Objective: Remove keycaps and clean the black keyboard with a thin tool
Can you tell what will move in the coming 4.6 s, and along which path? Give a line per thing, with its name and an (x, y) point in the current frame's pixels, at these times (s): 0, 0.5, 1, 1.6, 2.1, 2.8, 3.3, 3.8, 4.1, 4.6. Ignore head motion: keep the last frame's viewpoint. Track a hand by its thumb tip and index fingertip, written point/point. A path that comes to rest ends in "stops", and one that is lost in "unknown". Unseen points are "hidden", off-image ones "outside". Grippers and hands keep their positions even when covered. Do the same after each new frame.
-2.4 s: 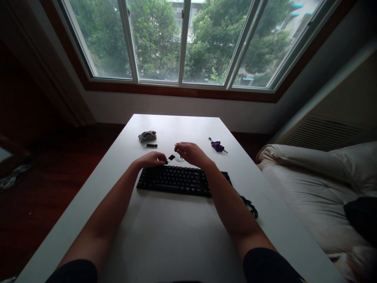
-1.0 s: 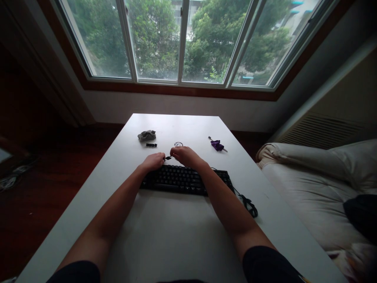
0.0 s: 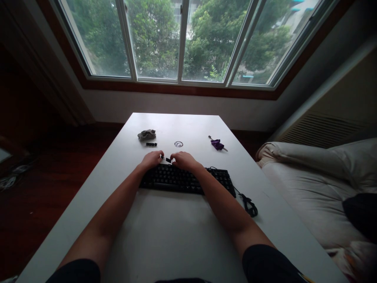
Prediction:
wire keycap puller with black handle: (168, 160) (169, 159) (168, 160) (168, 160) (169, 159) (169, 159) (169, 157) (168, 154) stops
right hand: (174, 163)/(171, 160) (174, 162)/(171, 160) (175, 161)/(171, 160) (175, 161)/(171, 159) (176, 162)/(173, 159) (176, 161)/(174, 160) (176, 157)/(175, 156) (175, 155)/(174, 153) stops

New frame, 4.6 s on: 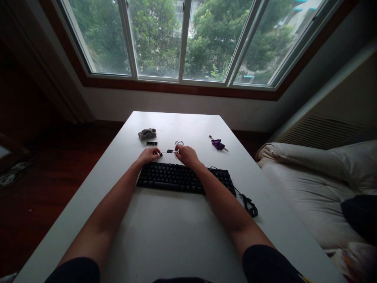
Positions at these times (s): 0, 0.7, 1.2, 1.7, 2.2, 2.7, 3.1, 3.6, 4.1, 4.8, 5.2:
wire keycap puller with black handle: (170, 151) (168, 147) (204, 144) (248, 155) (247, 156) (247, 155) (246, 154) (246, 154) (246, 156) (245, 158) (251, 156)
black keycap: (161, 155) (160, 155) (160, 155) (160, 154) (160, 146) stops
left hand: (160, 156)/(161, 154) (159, 155)/(160, 154) (159, 155)/(161, 153) (160, 154)/(162, 153) (162, 146)/(162, 146) (160, 143)/(161, 141) (159, 144)/(160, 143) (159, 143)/(159, 142) (150, 159)/(152, 158) (150, 162)/(152, 161) (149, 162)/(152, 161)
right hand: (176, 153)/(176, 151) (176, 149)/(176, 148) (210, 151)/(210, 151) (251, 160)/(253, 162) stops

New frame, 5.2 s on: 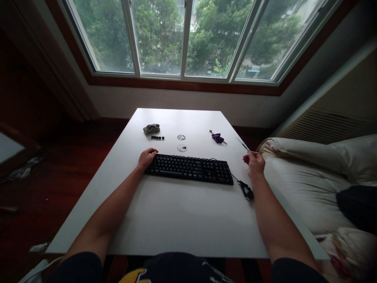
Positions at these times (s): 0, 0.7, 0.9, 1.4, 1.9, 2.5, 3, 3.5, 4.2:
wire keycap puller with black handle: (246, 147) (185, 146) (178, 146) (176, 149) (175, 150) (177, 149) (176, 149) (176, 149) (179, 146)
right hand: (247, 152)/(250, 153) (190, 143)/(192, 145) (181, 142)/(183, 143) (177, 145)/(178, 144) (174, 148)/(171, 145) (178, 144)/(179, 144) (176, 144)/(178, 146) (175, 146)/(176, 147) (181, 140)/(182, 143)

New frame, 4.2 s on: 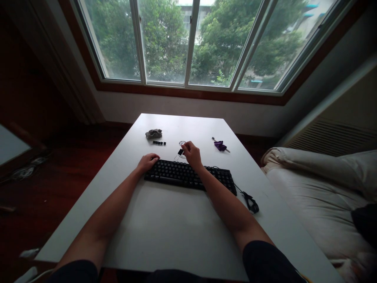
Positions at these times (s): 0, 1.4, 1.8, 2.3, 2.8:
right hand: (183, 146)/(184, 149) (184, 156)/(181, 158) (186, 158)/(184, 160) (186, 151)/(186, 152) (185, 150)/(184, 152)

